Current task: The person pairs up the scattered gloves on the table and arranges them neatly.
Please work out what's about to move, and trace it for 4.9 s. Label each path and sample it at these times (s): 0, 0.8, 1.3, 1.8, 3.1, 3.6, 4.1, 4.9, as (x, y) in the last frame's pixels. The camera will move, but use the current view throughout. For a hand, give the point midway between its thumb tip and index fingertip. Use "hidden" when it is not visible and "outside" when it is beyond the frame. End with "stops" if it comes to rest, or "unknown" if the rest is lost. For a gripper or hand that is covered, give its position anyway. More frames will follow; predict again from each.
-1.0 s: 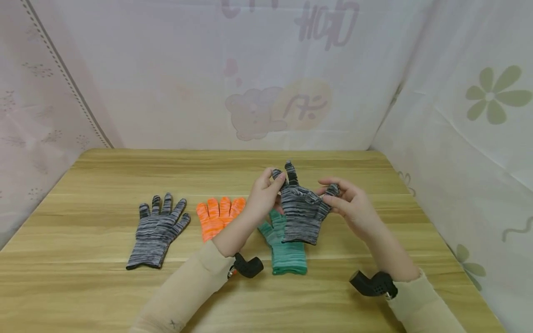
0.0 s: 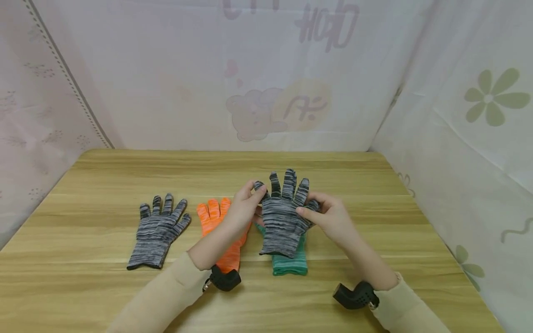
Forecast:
gray and black striped knit glove: (284, 218) (275, 220) (268, 221) (259, 223) (209, 222) (187, 219) (169, 219) (158, 221)
left hand: (276, 189) (260, 207) (259, 201) (252, 200) (203, 191) (186, 190) (164, 191) (148, 196)
right hand: (308, 208) (299, 206) (290, 206) (283, 210) (235, 208) (216, 203) (198, 204) (185, 206)

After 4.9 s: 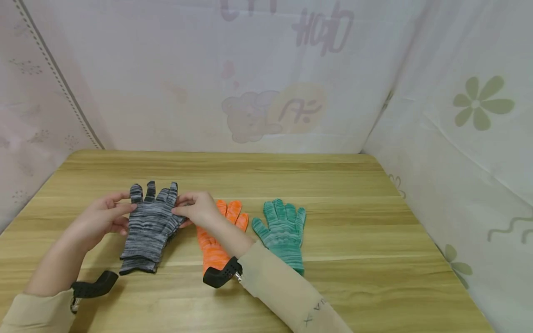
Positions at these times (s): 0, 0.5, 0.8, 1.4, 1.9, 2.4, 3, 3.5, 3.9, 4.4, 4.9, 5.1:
left hand: (142, 198) (140, 202) (141, 204) (145, 210) (148, 218) (146, 220) (147, 220) (146, 222) (146, 220) (144, 210) stops
right hand: (181, 208) (178, 212) (178, 213) (184, 213) (186, 212) (187, 211) (186, 212) (188, 212) (187, 212) (178, 217) (176, 221) (177, 222)

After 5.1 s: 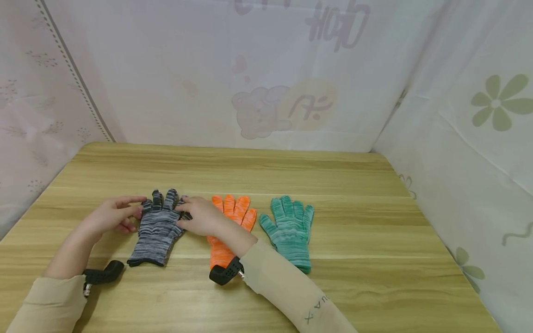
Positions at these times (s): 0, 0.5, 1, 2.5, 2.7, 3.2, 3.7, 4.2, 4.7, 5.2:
left hand: (153, 203) (153, 196) (160, 189) (169, 194) (168, 193) (168, 191) (170, 196) (167, 197) (184, 192) (177, 193)
right hand: (185, 216) (182, 220) (177, 233) (173, 257) stops

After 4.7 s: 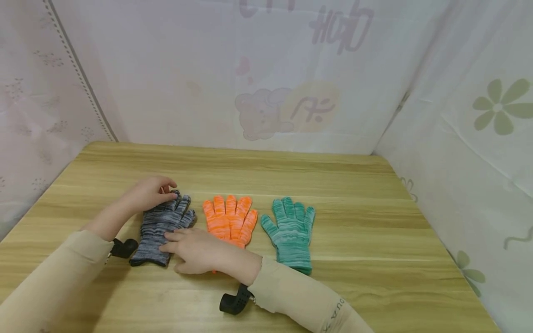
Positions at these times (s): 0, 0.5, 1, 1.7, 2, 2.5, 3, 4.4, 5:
left hand: (186, 192) (179, 193) (181, 195) (183, 205) (184, 204) (185, 205) (183, 211) (186, 208) (174, 198)

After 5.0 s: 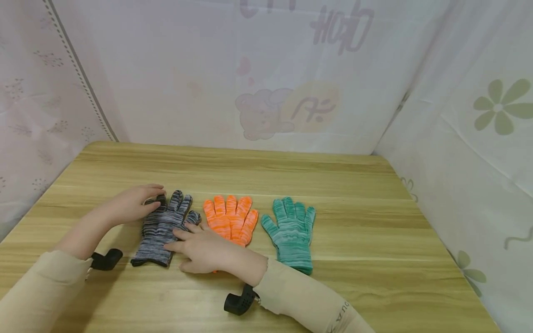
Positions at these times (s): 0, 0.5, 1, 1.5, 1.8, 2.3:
left hand: (174, 198) (170, 203) (161, 200) (160, 205) (154, 204) (155, 204)

